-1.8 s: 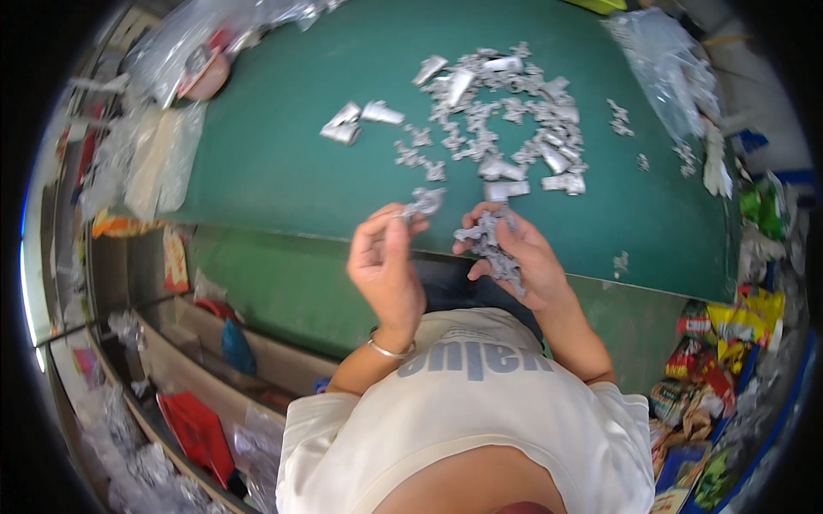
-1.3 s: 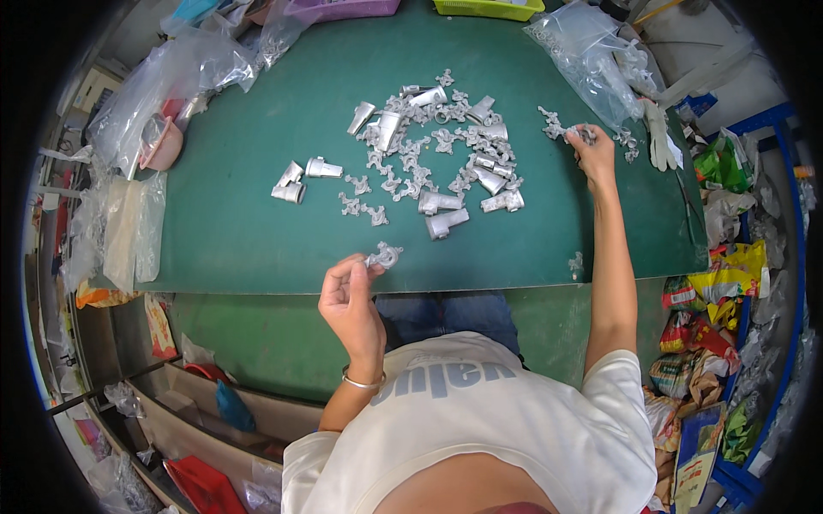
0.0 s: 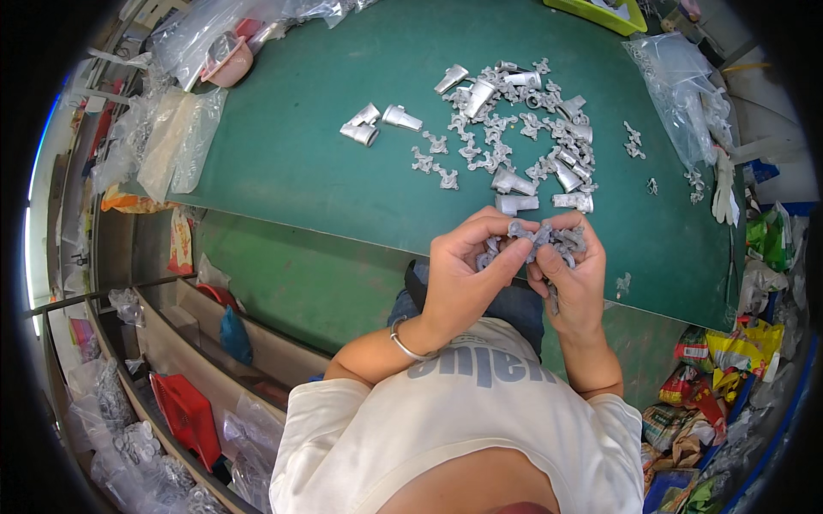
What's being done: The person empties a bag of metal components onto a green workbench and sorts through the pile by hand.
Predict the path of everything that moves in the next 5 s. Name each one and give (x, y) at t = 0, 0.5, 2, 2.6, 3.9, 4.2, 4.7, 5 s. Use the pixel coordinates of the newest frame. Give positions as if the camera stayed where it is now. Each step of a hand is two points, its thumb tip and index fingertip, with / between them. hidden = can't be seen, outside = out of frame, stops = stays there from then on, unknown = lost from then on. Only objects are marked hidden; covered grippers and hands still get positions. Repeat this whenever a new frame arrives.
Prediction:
handful of grey metal clamps: (561, 244) (639, 161) (519, 146) (670, 153) (467, 197) (443, 194) (425, 207) (416, 211)
grey metal clamp: (490, 252) (476, 241) hidden hidden hidden hidden hidden hidden
left hand: (522, 248)/(531, 226) (481, 240)/(487, 205) (466, 221)/(471, 196) (449, 210)/(449, 184) (398, 178)/(430, 139) (397, 193)/(393, 143) (401, 211)/(371, 152) (392, 212)/(358, 157)
right hand: (542, 247)/(546, 229) (622, 153)/(625, 151) (506, 153)/(522, 146) (657, 145)/(660, 154) (508, 180)/(492, 146) (475, 176)/(461, 154) (476, 178)/(452, 165) (453, 188)/(438, 169)

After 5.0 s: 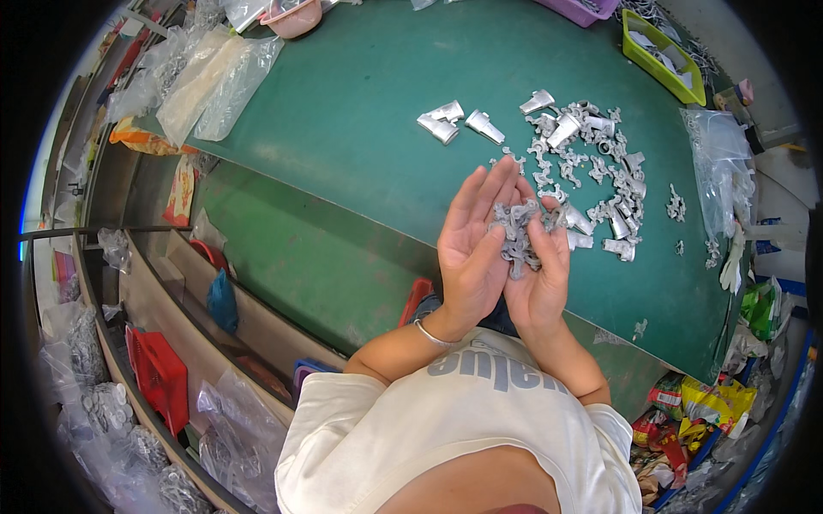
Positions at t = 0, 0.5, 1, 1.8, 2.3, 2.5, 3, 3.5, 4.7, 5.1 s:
handful of grey metal clamps: (521, 234) (521, 243) (527, 248) (659, 229) (629, 236) (585, 249) (601, 260) (600, 259) (636, 274) (640, 275)
grey metal clamp: hidden hidden hidden hidden hidden hidden (557, 240) (557, 242) (582, 259) (605, 280)
left hand: (504, 230)/(479, 162) (505, 237)/(478, 172) (504, 234)/(476, 170) (522, 231)/(506, 176) (571, 259)/(563, 212) (586, 280)/(571, 211) (548, 246)/(555, 219) (542, 245)/(566, 217) (572, 267)/(603, 241) (596, 282)/(629, 266)
right hand: (555, 221)/(542, 196) (549, 228)/(544, 200) (558, 228)/(554, 210) (668, 209)/(663, 207) (658, 217)/(643, 205) (622, 234)/(608, 217) (636, 244)/(624, 212) (643, 243)/(624, 203) (647, 253)/(651, 227) (653, 276)/(629, 248)

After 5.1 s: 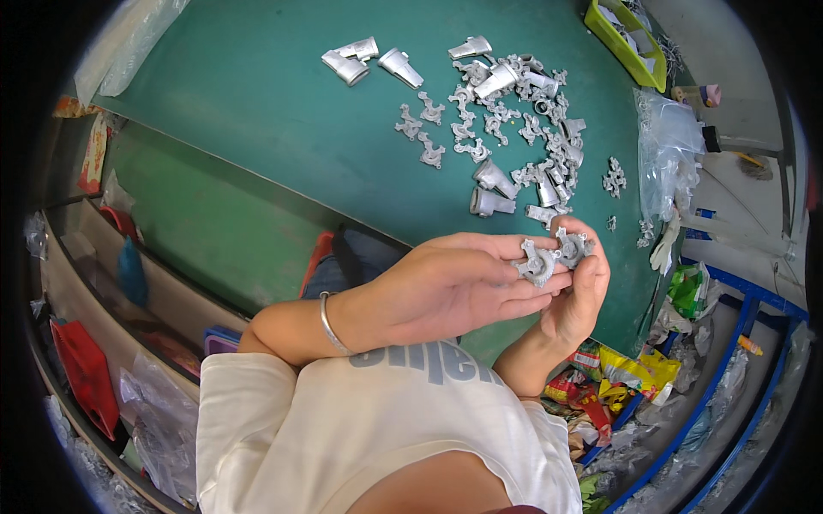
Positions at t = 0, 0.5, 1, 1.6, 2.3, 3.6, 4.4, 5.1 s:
handful of grey metal clamps: (574, 256) (581, 259) (589, 264) (561, 253) (536, 263) (531, 355) (542, 328) hidden
grey metal clamp: (535, 263) (526, 261) (512, 256) (492, 236) (497, 238) (532, 331) (551, 320) hidden
left hand: (524, 269)/(566, 248) (513, 268)/(559, 247) (497, 256)/(545, 243) (486, 222)/(522, 213) (481, 246)/(489, 222) (518, 332)/(514, 330) (607, 338)/(631, 330) (612, 346)/(635, 320)
right hand: (594, 263)/(564, 224) (586, 255)/(568, 230) (581, 246)/(564, 254) (599, 225)/(579, 213) (512, 244)/(505, 249) (534, 345)/(529, 342) (552, 324)/(548, 321) (561, 285)/(558, 285)

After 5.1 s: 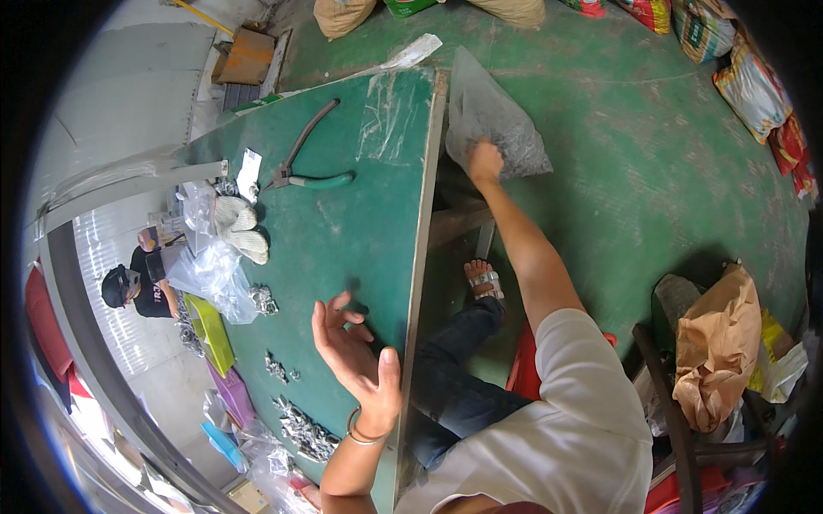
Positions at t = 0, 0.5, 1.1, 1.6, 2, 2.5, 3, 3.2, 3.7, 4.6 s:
handful of grey metal clamps: hidden hidden hidden hidden hidden hidden hidden hidden (519, 163) (491, 151)
left hand: (391, 347)/(320, 301) (391, 352)/(316, 305) (387, 358)/(320, 303) (388, 364)/(321, 304) (388, 367)/(323, 306) (388, 369)/(323, 307) (383, 370)/(311, 315) (380, 381)/(314, 313) (383, 369)/(309, 314) (385, 373)/(319, 308)
right hand: (476, 145)/(481, 146) (519, 146)/(525, 145) (470, 145)/(476, 145) (473, 132)/(478, 132) (465, 142)/(464, 135) (522, 154)/(520, 151) (504, 162)/(506, 156) (495, 131)/(498, 133) (510, 150)/(509, 151) (489, 145)/(489, 140)

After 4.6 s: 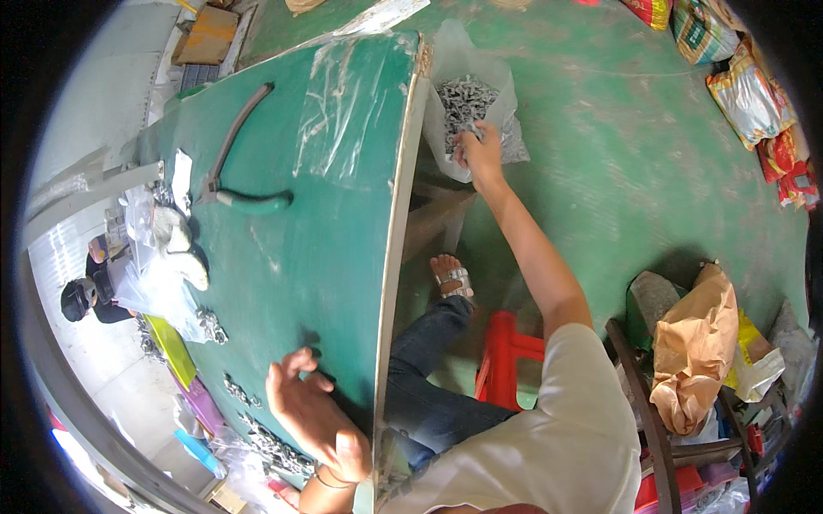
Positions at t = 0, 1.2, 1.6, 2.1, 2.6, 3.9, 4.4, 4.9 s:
handful of grey metal clamps: (468, 139) hidden (491, 124) (502, 144) (498, 138) outside outside outside
left hand: (355, 444)/(269, 356) (307, 427)/(259, 383) (277, 425)/(249, 396) (353, 451)/(261, 376) (356, 454)/(264, 372) outside outside outside
right hand: (466, 132)/(466, 127) (475, 114)/(484, 113) (483, 110)/(482, 115) (501, 139)/(488, 141) (487, 120)/(481, 119) outside outside outside

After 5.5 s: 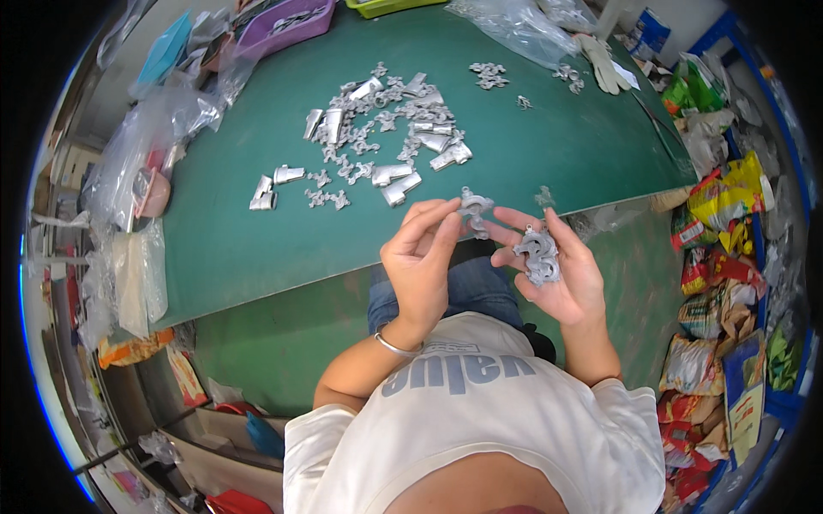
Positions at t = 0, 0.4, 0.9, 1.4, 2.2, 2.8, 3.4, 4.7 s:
handful of grey metal clamps: (539, 254) (604, 274) (616, 254) (623, 241) (360, 219) (320, 244) (257, 234) (237, 240)
grey metal clamp: (475, 209) (582, 243) (633, 214) hidden hidden hidden hidden hidden
grey metal clamp: hidden hidden hidden hidden (354, 174) (354, 174) (356, 183) (320, 230)
left hand: (454, 218)/(457, 199) (565, 242)/(572, 233) (557, 242)/(565, 236) (567, 251)/(565, 231) (358, 219)/(382, 187) (335, 239)/(345, 219) (271, 240)/(250, 221) (330, 254)/(324, 242)
right hand: (552, 207)/(498, 211) (588, 254)/(578, 254) (633, 216)/(628, 216) (630, 232)/(615, 224) (418, 229)/(413, 206) (381, 230)/(381, 222) (369, 186)/(366, 176) (344, 219)/(333, 211)

